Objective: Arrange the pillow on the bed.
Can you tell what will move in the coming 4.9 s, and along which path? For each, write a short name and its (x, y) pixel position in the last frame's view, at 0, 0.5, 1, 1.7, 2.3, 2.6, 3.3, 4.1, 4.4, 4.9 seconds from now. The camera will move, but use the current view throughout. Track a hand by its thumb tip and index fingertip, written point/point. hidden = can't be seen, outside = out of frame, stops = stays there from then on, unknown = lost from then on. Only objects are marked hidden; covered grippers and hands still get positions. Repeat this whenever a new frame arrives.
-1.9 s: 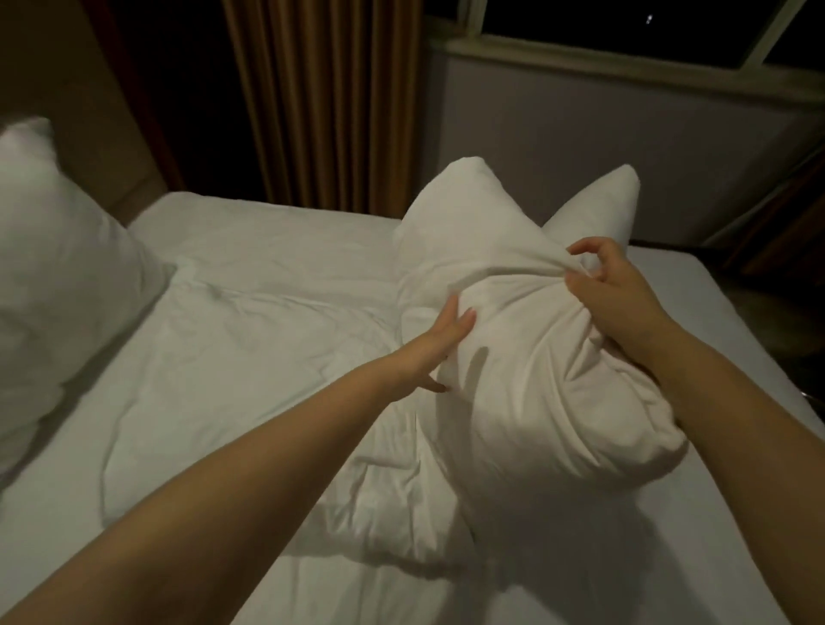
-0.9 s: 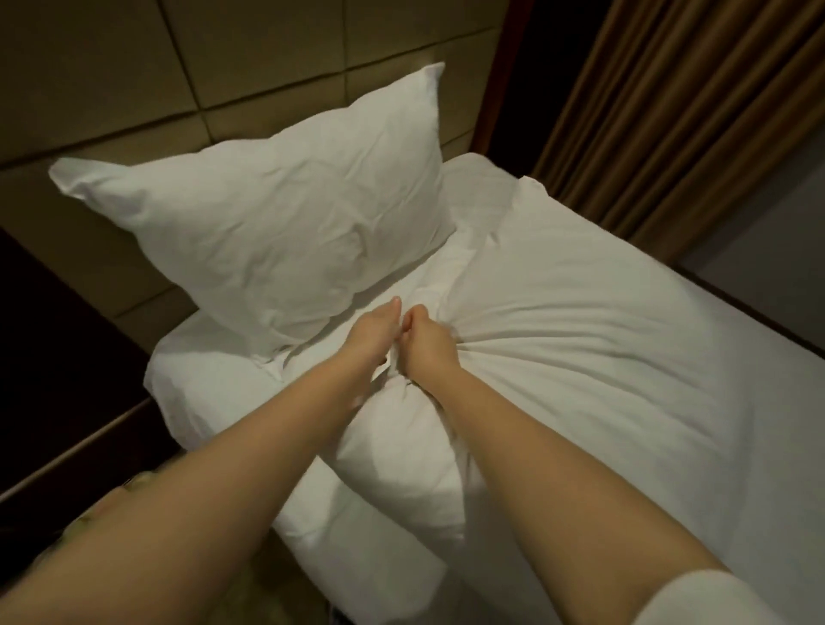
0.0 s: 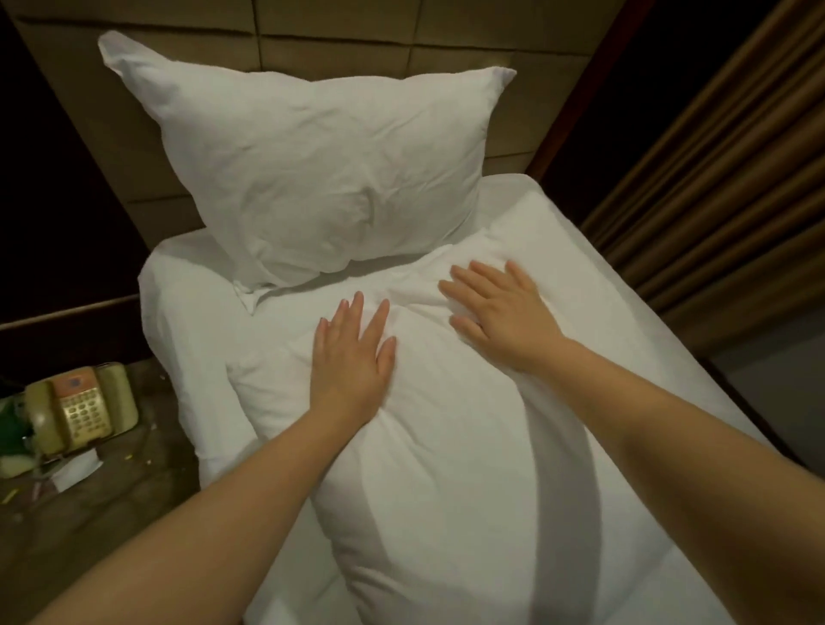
folded white duvet: (458, 438) (458, 438) (437, 435) (431, 416) (446, 430) (449, 433) (449, 433) (492, 440) (490, 447) (488, 463)
left hand: (390, 335)/(381, 296) (378, 306)/(365, 286) (378, 326)/(362, 314) (376, 316)/(375, 341) (384, 314)/(374, 314) (426, 359)/(431, 326) outside outside outside outside
right hand: (454, 312)/(443, 280) (406, 298)/(399, 278) (401, 324)/(399, 311) (391, 318)/(391, 314) (415, 316)/(418, 305) (458, 362)/(478, 327) outside outside outside outside

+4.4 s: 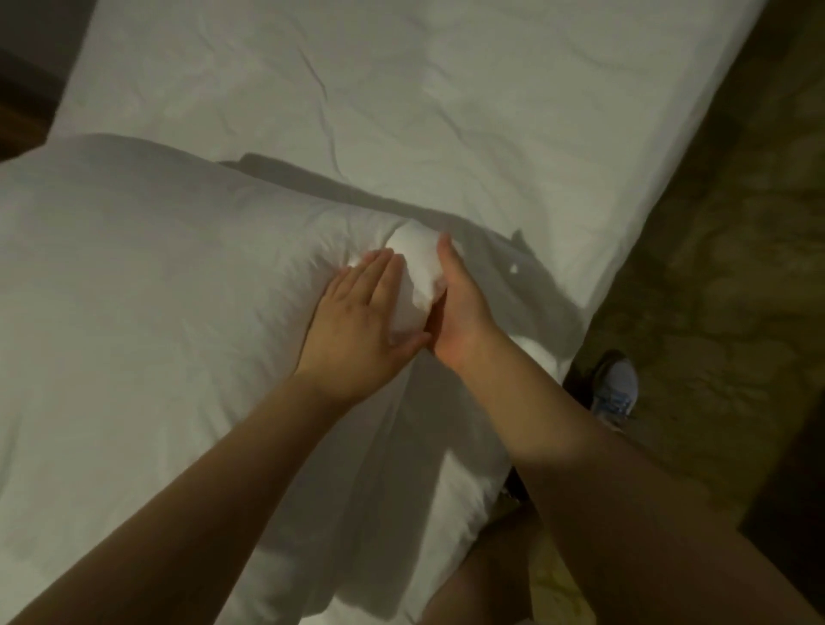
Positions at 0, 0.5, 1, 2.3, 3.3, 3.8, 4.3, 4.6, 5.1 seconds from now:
folded white duvet: (174, 361) (204, 346) (203, 350) (130, 359) (172, 281) (171, 282) (190, 288) (199, 296) (201, 289)
left hand: (425, 333)/(387, 266) (391, 205)/(366, 210) (387, 200)/(365, 223) outside (95, 163)/(142, 198) (92, 165)/(120, 198) (113, 182)/(141, 211) (97, 184)/(131, 217) (110, 183)/(128, 208)
right hand: (434, 233)/(390, 261) (420, 233)/(416, 239) (387, 219)/(393, 241) (74, 134)/(91, 151) (142, 144)/(178, 138) (93, 160)/(156, 186) (101, 166)/(148, 194) (154, 153)/(179, 162) (140, 151)/(165, 141)

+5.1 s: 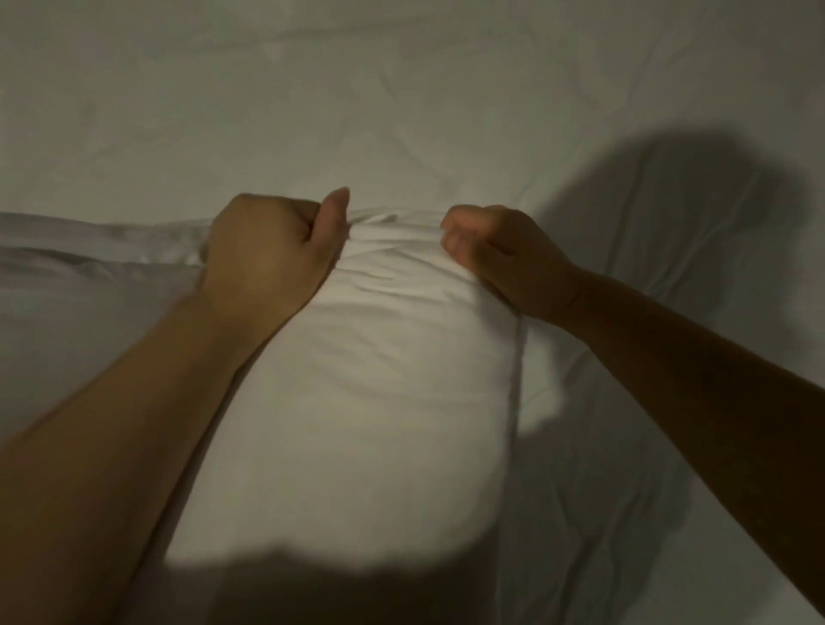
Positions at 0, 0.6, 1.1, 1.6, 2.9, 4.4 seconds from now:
folded white duvet: (271, 432) (236, 470) (125, 564) stops
left hand: (347, 181)/(321, 258) (301, 159)/(290, 212) outside outside unknown
right hand: (436, 223)/(471, 253) (347, 322)/(356, 247) (332, 337)/(371, 247) unknown

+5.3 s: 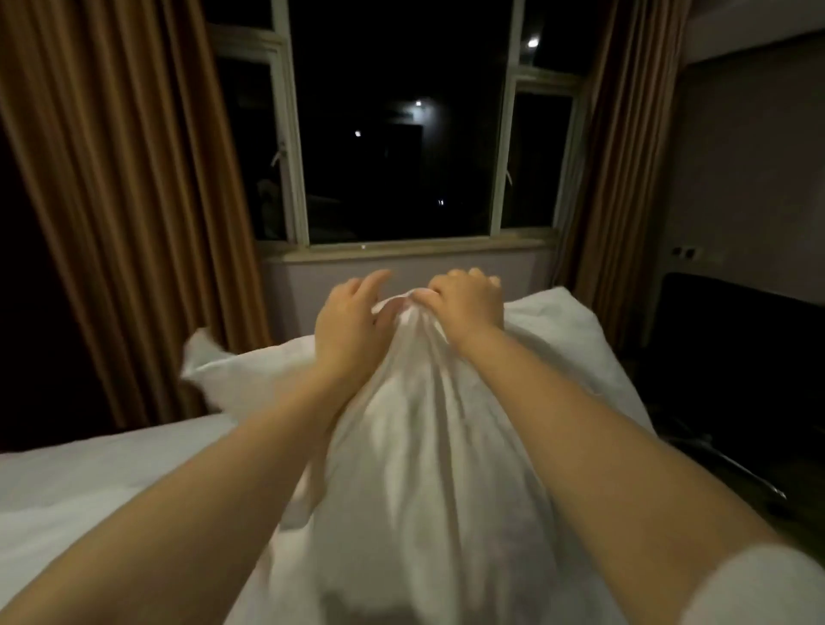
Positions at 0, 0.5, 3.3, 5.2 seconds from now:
folded white duvet: (64, 548) (64, 548) outside outside
left hand: (398, 295)/(387, 282) (162, 473)/(164, 453) outside outside
right hand: (417, 283)/(432, 294) (182, 472)/(189, 468) unknown

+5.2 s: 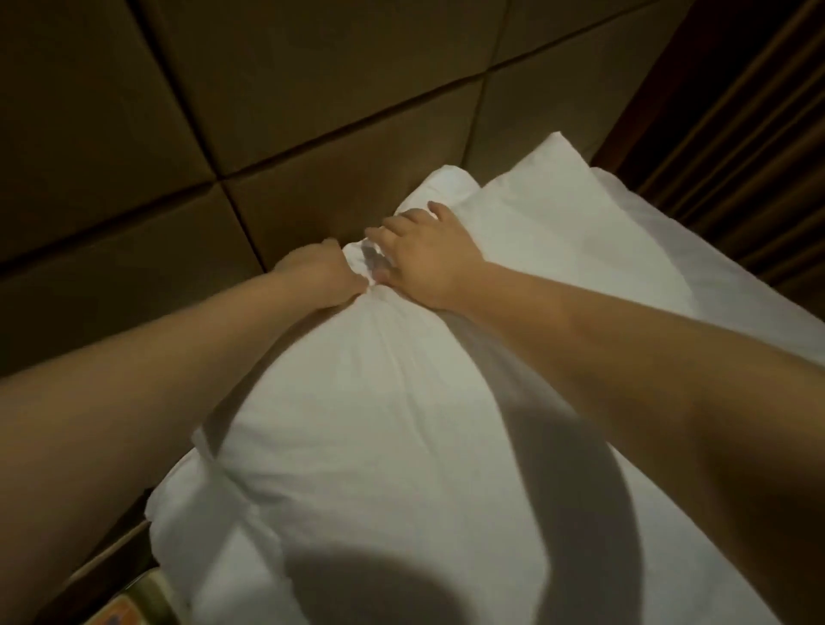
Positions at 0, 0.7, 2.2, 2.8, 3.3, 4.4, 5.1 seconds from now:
folded white duvet: (445, 412) (436, 405) (431, 398) (479, 430) stops
left hand: (368, 276)/(340, 263) (336, 317)/(315, 302) (475, 429)/(455, 384) outside/(548, 616) unknown
right hand: (368, 261)/(365, 233) (384, 274)/(379, 256) (492, 365)/(500, 327) outside/(631, 562) unknown

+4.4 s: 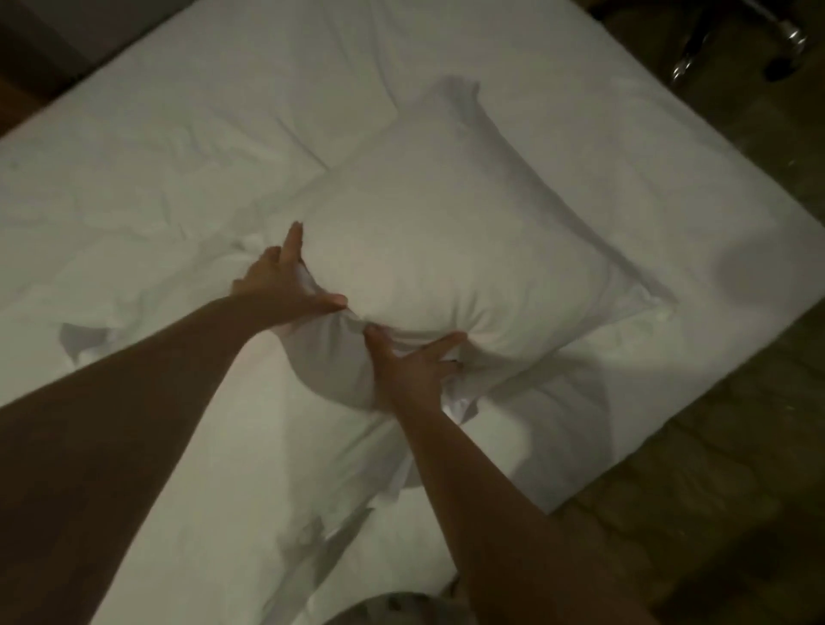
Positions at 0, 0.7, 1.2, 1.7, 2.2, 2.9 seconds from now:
white pillow: (406, 303) (365, 357) outside hidden outside outside
left hand: (350, 299)/(293, 221) (333, 314)/(302, 308) unknown
right hand: (367, 328)/(464, 340) (382, 364)/(445, 352) unknown

